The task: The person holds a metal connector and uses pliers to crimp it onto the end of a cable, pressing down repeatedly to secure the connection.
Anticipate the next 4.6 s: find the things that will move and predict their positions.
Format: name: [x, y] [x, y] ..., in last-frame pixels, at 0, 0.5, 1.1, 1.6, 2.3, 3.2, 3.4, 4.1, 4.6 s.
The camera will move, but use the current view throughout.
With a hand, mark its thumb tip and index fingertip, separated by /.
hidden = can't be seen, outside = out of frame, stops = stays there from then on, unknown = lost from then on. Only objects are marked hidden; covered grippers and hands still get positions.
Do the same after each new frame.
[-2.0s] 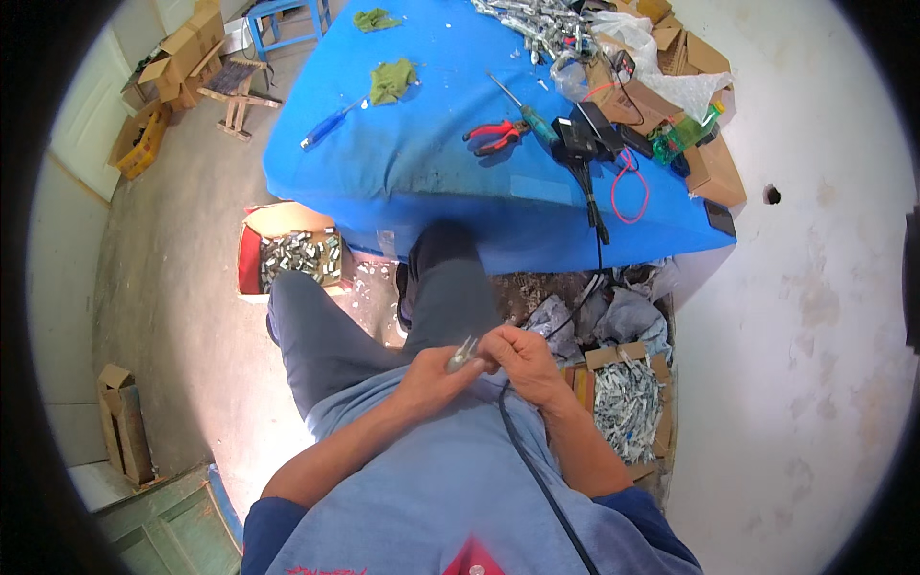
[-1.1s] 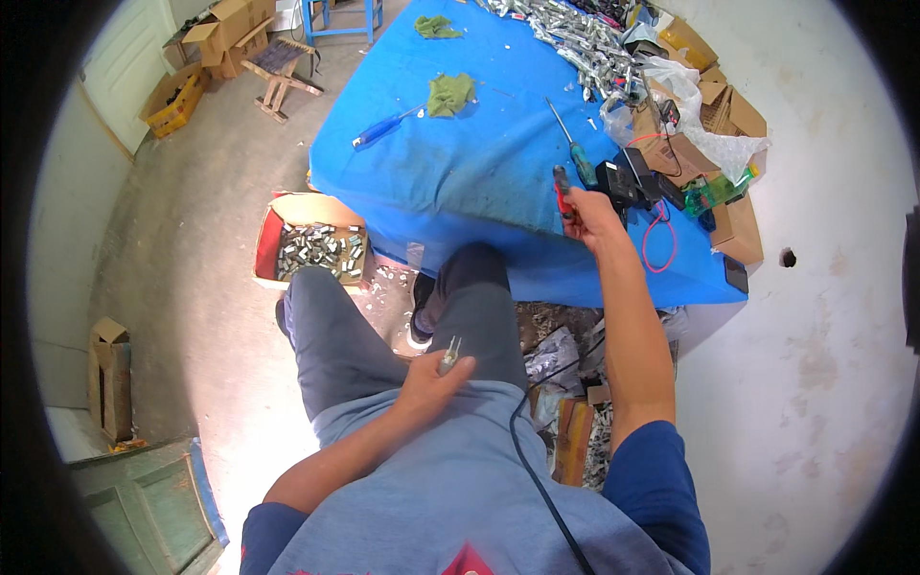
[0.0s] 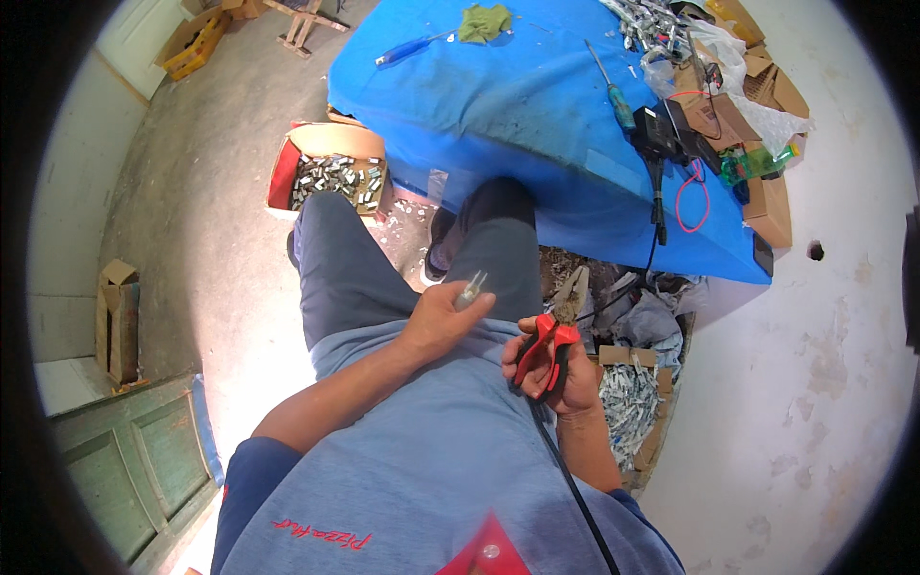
red and black pliers: [555, 332] [542, 334] [516, 329] [514, 336] [544, 328] [533, 358] [534, 387] [533, 353] [531, 348]
small silver metal connector: [469, 293] [471, 295] [478, 297] [477, 300] [481, 303] [484, 339] [484, 357] [480, 310] [487, 308]
left hand: [490, 299]/[474, 313] [489, 300]/[472, 313] [489, 307]/[474, 307] [487, 308]/[474, 310] [506, 310]/[482, 330] [496, 352]/[492, 346] [503, 357]/[486, 353] [498, 302]/[475, 314] [498, 301]/[478, 309]
right hand: [561, 335]/[520, 319] [529, 368]/[529, 327] [517, 359]/[526, 323] [518, 368]/[516, 346] [548, 362]/[548, 313] [549, 394]/[533, 383] [557, 435]/[522, 433] [536, 390]/[534, 346] [552, 389]/[525, 376]

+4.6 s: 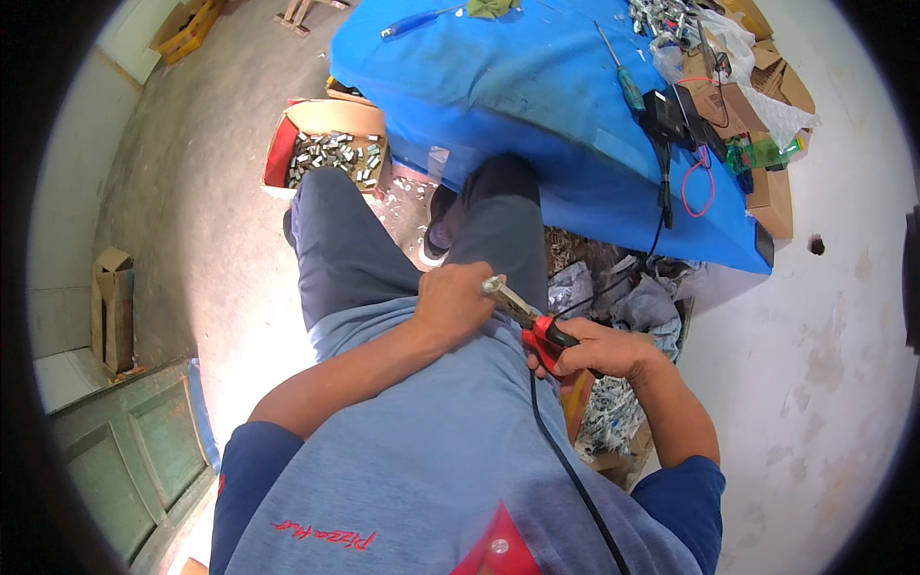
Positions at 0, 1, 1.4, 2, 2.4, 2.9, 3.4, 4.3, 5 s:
red and black pliers: [539, 328] [539, 324] [541, 329] [541, 333] [542, 334] [538, 336] [542, 335] [543, 335] [572, 313]
small silver metal connector: [492, 286] [494, 286] [496, 288] [498, 290] [500, 292] [498, 290] [499, 291] [499, 296] [501, 306]
left hand: [503, 280]/[482, 287] [500, 290]/[482, 290] [505, 286]/[485, 293] [508, 288]/[488, 294] [508, 289]/[487, 295] [504, 291]/[487, 294] [495, 302]/[486, 293] [504, 305]/[489, 303] [514, 309]/[490, 309]
right hand: [559, 370]/[531, 356] [561, 356]/[534, 353] [552, 367]/[536, 362] [549, 369]/[544, 366] [554, 373]/[546, 370] [549, 376]/[536, 369] [564, 361]/[530, 360] [556, 369]/[543, 362] [580, 342]/[580, 291]

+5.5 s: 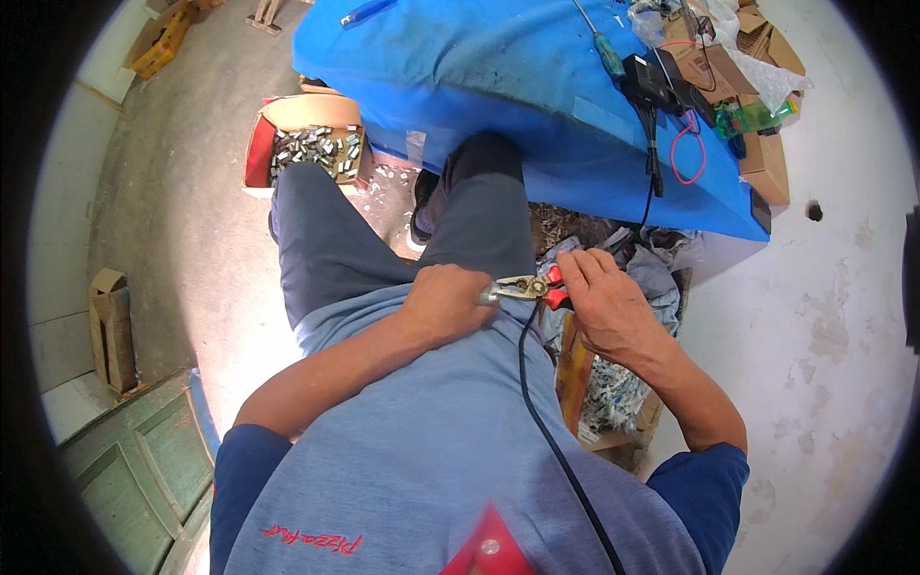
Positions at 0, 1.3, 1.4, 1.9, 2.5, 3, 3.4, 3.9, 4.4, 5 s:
red and black pliers: [553, 286] [540, 314] [542, 314] [525, 317] [522, 324] [525, 320] [537, 311] [535, 325] [527, 329] [530, 331]
small silver metal connector: [489, 295] [480, 274] [480, 273] [481, 271] [480, 272] [482, 272] stops
left hand: [494, 304]/[477, 296] [491, 283]/[469, 280] [489, 281]/[467, 278] [488, 278]/[468, 274] [488, 282]/[466, 273] [487, 285]/[468, 275] [487, 283]/[467, 275] [489, 287]/[472, 278] stops
right hand: [581, 298]/[567, 254] [559, 341]/[522, 334] [562, 342]/[523, 335] [552, 338]/[510, 342] [542, 343]/[502, 348] [546, 337]/[506, 347] [537, 330]/[547, 318] [552, 350]/[518, 352] [544, 347]/[508, 354] [548, 345]/[511, 358]

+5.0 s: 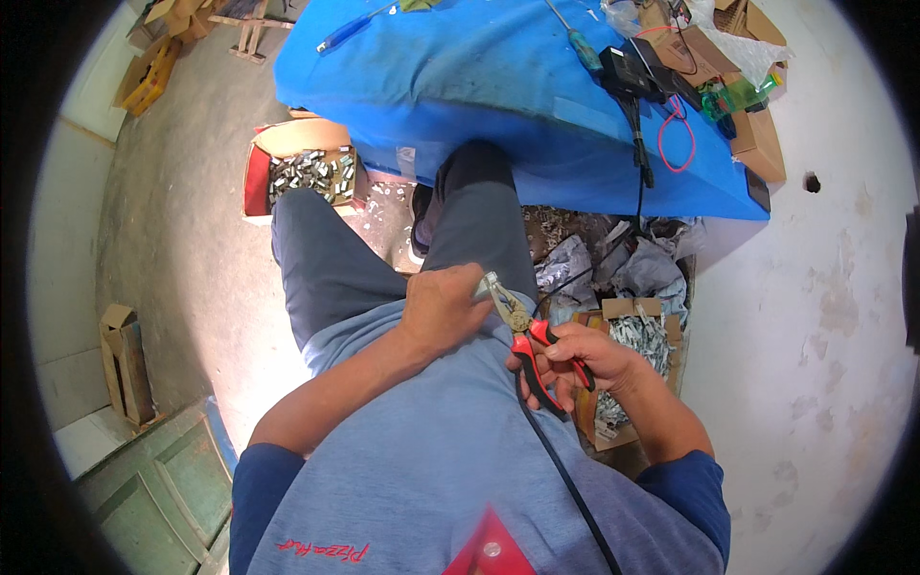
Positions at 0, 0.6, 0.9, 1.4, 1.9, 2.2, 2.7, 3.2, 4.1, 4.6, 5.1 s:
red and black pliers: [529, 335] [530, 332] [533, 332] [534, 333] [563, 293] [546, 328] [533, 331] stops
right hand: [548, 348]/[514, 363] [548, 342]/[513, 358] [549, 345]/[520, 359] [539, 348]/[526, 359] [555, 313]/[549, 303] [559, 352]/[531, 347] [550, 351]/[521, 359] [550, 350]/[518, 361] [554, 347]/[518, 363] [552, 341]/[517, 364] [540, 344]/[529, 362]

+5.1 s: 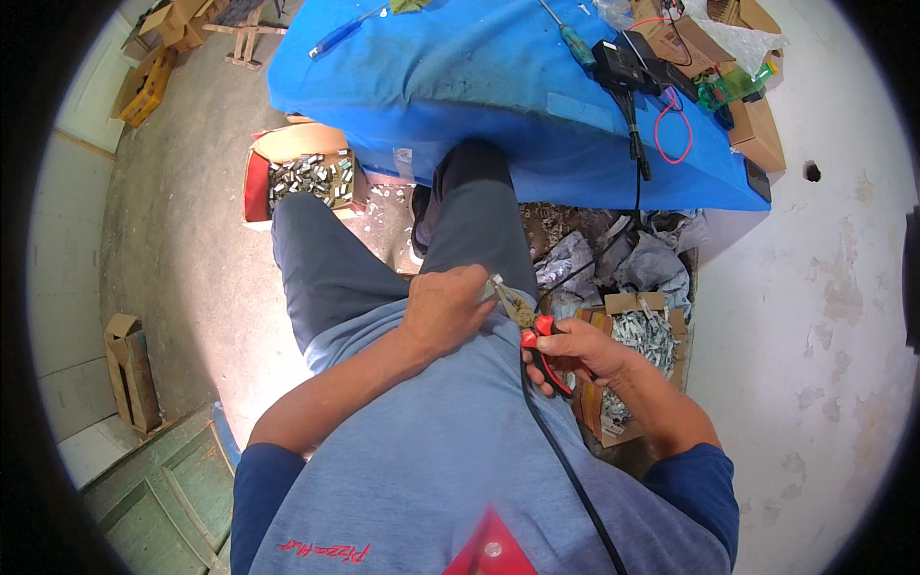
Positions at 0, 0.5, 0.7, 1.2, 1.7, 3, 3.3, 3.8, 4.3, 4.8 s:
red and black pliers: [535, 331] [536, 295] [565, 261] [561, 271] [551, 283] [547, 277] [549, 275] [538, 328] [527, 323] [526, 327]
left hand: [491, 301]/[472, 290] [490, 291]/[469, 287] [493, 285]/[469, 288] [498, 294]/[477, 296] [495, 303]/[477, 303] [504, 309]/[485, 316] [501, 310]/[489, 316] [493, 293]/[477, 291] [493, 288]/[469, 286] [493, 283]/[470, 283]
right hand: [540, 341]/[529, 359] [529, 310]/[544, 299] [552, 279]/[554, 274] [581, 281]/[567, 242] [571, 276]/[553, 245] [567, 293]/[551, 254] [570, 287]/[553, 245] [552, 355]/[531, 357] [541, 342]/[512, 352] [538, 350]/[512, 355]

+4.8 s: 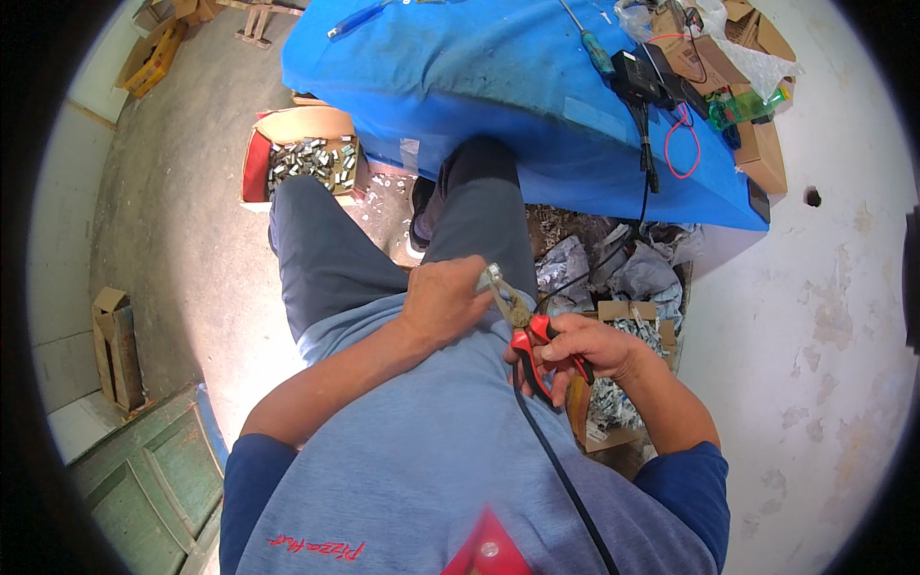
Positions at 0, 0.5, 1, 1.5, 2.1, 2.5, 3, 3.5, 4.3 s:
red and black pliers: [529, 329] [530, 331] [532, 335] [531, 329] [534, 328] [541, 314] [552, 259] [537, 328] [537, 324]
right hand: [540, 353]/[512, 356] [545, 351]/[511, 358] [546, 351]/[513, 359] [544, 342]/[514, 354] [539, 333]/[520, 352] [528, 338]/[538, 332] [540, 282]/[542, 276] [545, 343]/[523, 346] [544, 335]/[520, 348]

